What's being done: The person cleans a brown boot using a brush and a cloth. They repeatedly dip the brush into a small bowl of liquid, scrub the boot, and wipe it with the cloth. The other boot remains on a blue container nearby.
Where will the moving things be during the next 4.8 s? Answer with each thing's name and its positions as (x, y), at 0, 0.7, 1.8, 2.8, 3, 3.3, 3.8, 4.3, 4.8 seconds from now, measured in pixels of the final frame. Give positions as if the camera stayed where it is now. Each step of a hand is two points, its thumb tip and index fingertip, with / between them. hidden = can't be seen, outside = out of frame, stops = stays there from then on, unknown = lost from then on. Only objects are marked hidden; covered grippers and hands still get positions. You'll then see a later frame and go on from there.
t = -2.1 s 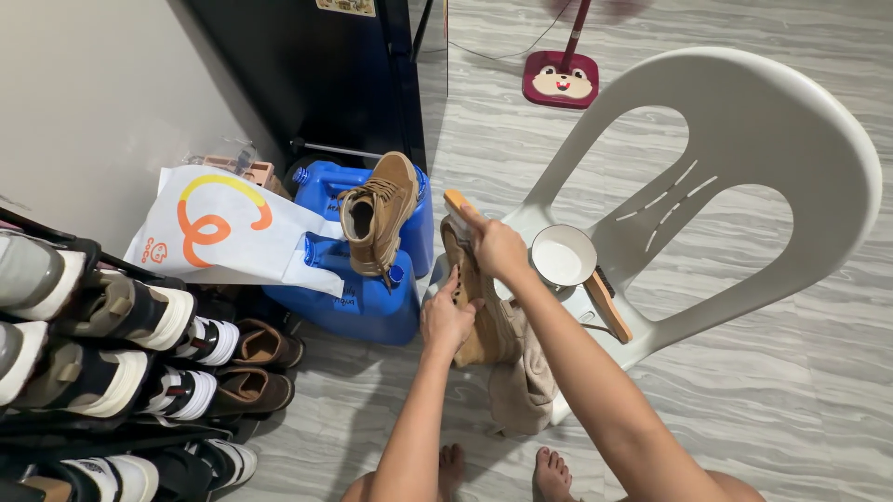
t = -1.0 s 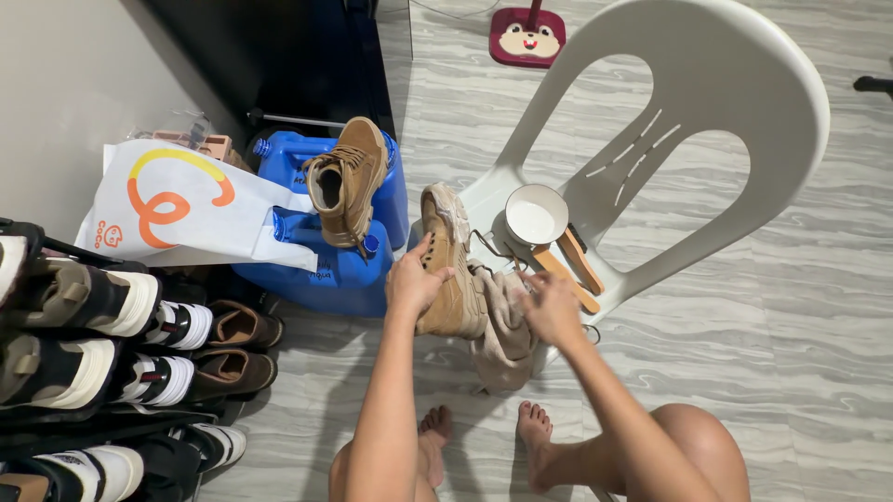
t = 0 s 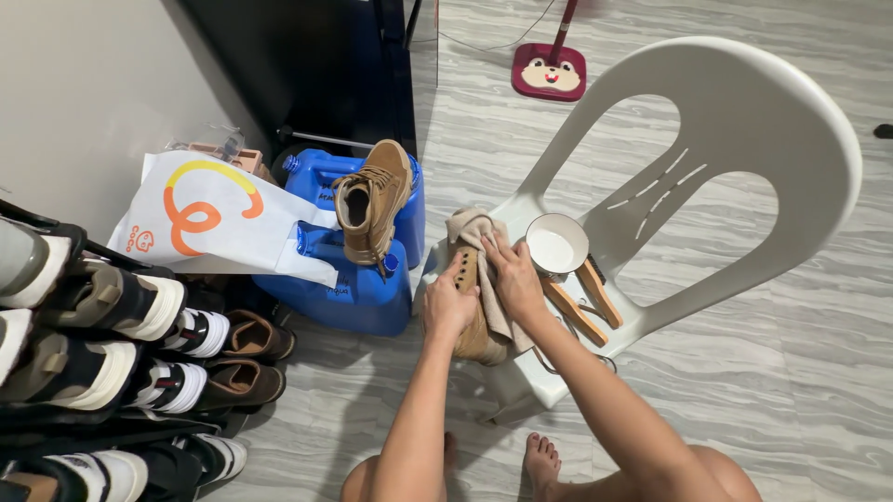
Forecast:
brown boot without laces: (472, 300) (474, 297) (474, 289) (476, 297) (474, 301) (477, 303) (481, 302) (465, 240) (471, 239)
beige cloth: (486, 265) (481, 255) (520, 296) (498, 244) (472, 251) (487, 267) (501, 271) (559, 312) (574, 269)
right hand: (507, 270)/(486, 237) (489, 274)/(483, 243) (516, 255)/(514, 250) (494, 220)/(488, 199) (461, 237)/(453, 219) (458, 223)/(459, 220) (515, 266)/(515, 265) (580, 267)/(578, 274) (578, 240)/(577, 224)

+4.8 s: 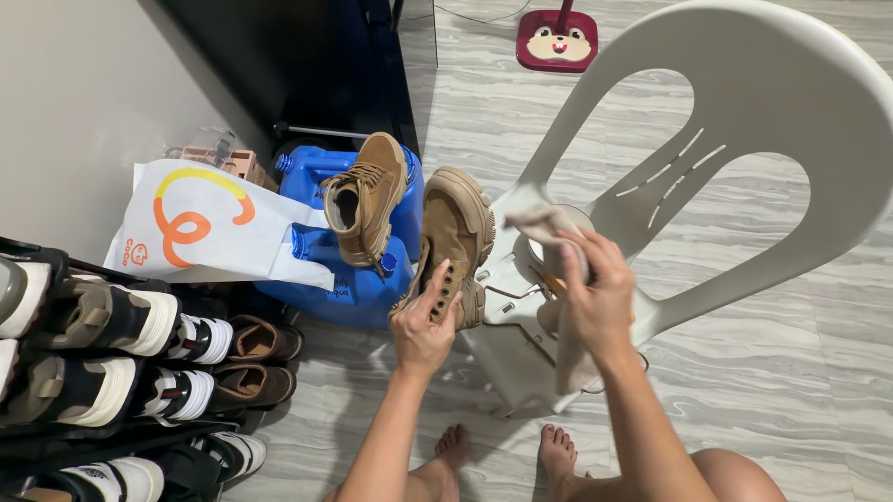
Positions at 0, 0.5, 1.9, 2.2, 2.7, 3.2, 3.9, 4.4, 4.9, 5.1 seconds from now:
brown boot without laces: (452, 248) (451, 270) (437, 277) (429, 282) (435, 276) (443, 270) (455, 279) (449, 261) stops
wooden brush with white bristles: (554, 284) (554, 284) (554, 284) (554, 284) (554, 284) (554, 284) (576, 305) (549, 247) (549, 246) (485, 286)
beige cloth: (561, 279) (464, 236) (445, 307) (405, 290) (506, 361) (546, 367) (511, 386) stops
left hand: (457, 296)/(445, 258) (465, 314)/(457, 267) (442, 280)/(418, 250) (445, 283)/(421, 252) (436, 279)/(412, 247) (431, 266)/(415, 239) (460, 302)/(413, 285) (434, 276)/(418, 268) (430, 271)/(412, 256) (430, 273)/(413, 256)
right hand: (564, 247)/(563, 229) (476, 215)/(477, 192) (499, 279)/(499, 254) (446, 279)/(437, 247) (542, 302)/(534, 293) (517, 361)/(517, 324) (596, 308)/(597, 289) (569, 245)/(570, 242) (588, 248)/(591, 242) (553, 284)/(549, 265)

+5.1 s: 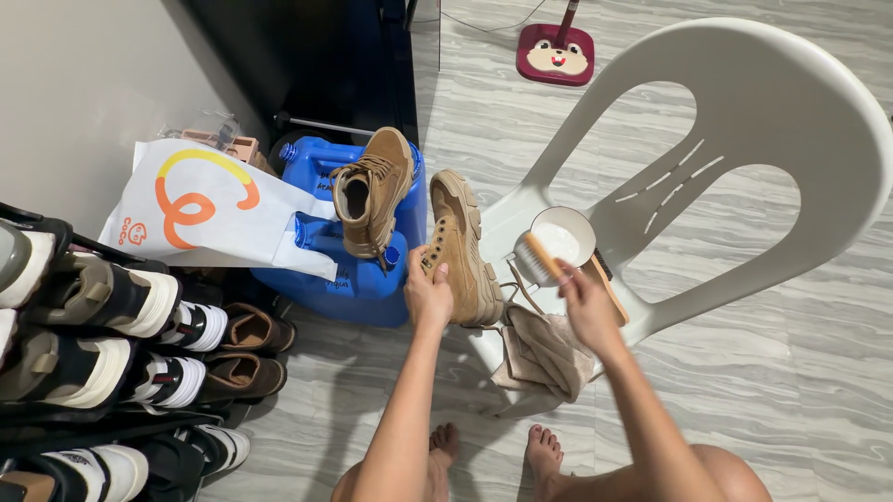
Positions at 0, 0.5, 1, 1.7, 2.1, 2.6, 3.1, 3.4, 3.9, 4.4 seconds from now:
wooden brush with white bristles: (541, 259) (486, 303) (479, 281) (496, 281) (495, 273) (470, 246) (470, 234) (492, 263) (483, 239) (472, 226)
left hand: (444, 265)/(428, 248) (445, 269)/(429, 249) (446, 273)/(432, 251) (447, 274)/(435, 249) (445, 276)/(435, 249) (441, 276)/(448, 242) (484, 290)/(454, 249) stops
right hand: (564, 282)/(559, 263) (500, 312)/(498, 280) (497, 300)/(496, 268) (510, 285)/(508, 252) (510, 277)/(504, 248) (500, 270)/(498, 239) (497, 262)/(497, 233) (507, 273)/(507, 241) (508, 268)/(509, 239) (502, 258)/(503, 229)

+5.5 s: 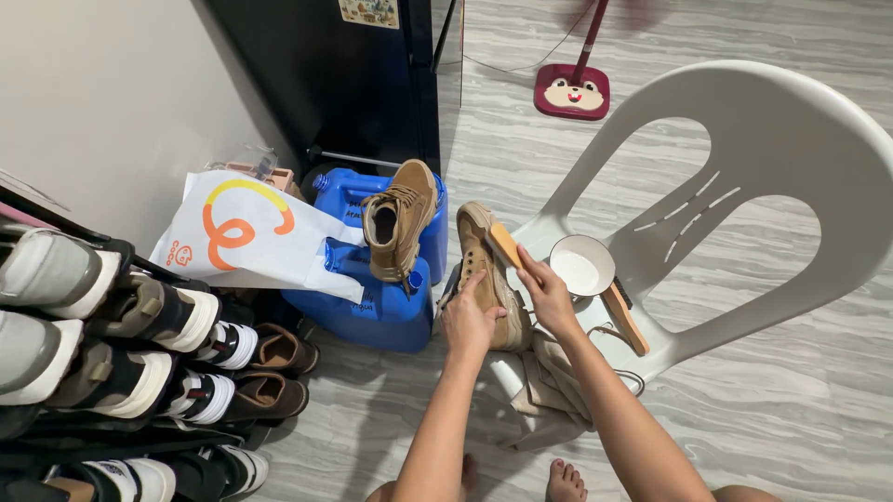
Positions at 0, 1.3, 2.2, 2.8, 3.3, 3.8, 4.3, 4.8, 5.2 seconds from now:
wooden brush with white bristles: (507, 247) (507, 245) (508, 241) (516, 278) (527, 267) (507, 249) (519, 244) (521, 283) (515, 279)
right hand: (523, 282)/(525, 255) (521, 276)/(524, 249) (522, 273)/(524, 247) (526, 291)/(525, 261) (531, 287)/(534, 259) (532, 278)/(527, 252) (538, 269)/(535, 247) (533, 295)/(526, 265) (534, 298)/(522, 270)

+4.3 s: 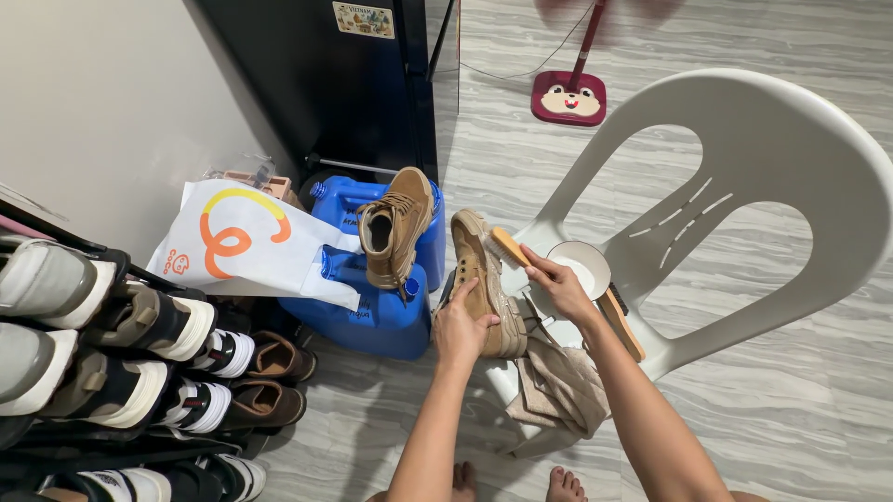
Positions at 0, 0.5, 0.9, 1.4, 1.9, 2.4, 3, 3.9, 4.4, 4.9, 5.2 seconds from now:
wooden brush with white bristles: (511, 248) (513, 287) (507, 284) (498, 279) (507, 289) (506, 285) (492, 282) (510, 297) (500, 306) (525, 332) (524, 320)
right hand: (530, 273)/(526, 251) (525, 299)/(518, 270) (526, 302)/(514, 275) (531, 303)/(517, 276) (522, 301)/(509, 275) (524, 301)/(509, 278) (525, 301)/(510, 277) (529, 318)/(517, 290) (524, 336)/(514, 306) (540, 359)/(529, 326) (529, 350)/(525, 317)

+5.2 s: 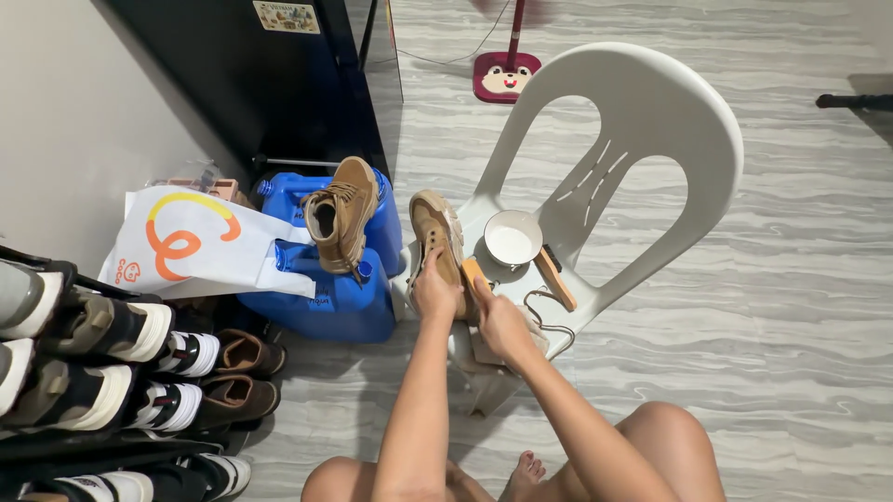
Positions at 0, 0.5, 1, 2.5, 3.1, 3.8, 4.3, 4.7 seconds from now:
brown boot without laces: (440, 254) (452, 253) (459, 246) (450, 249) stops
wooden brush with white bristles: (476, 279) (484, 287) (494, 274) (485, 258) (483, 278) (482, 261) (476, 275) (478, 267)
left hand: (462, 288)/(440, 249) (468, 290)/(443, 252) (481, 282)/(457, 243) (469, 286)/(443, 247) (468, 288)/(440, 248) stops
right hand: (481, 305)/(476, 277) (495, 319)/(488, 280) (500, 320)/(500, 275) (489, 282)/(490, 254) (489, 302)/(485, 268) (485, 290)/(483, 261) (489, 297)/(475, 268) (502, 293)/(475, 262)

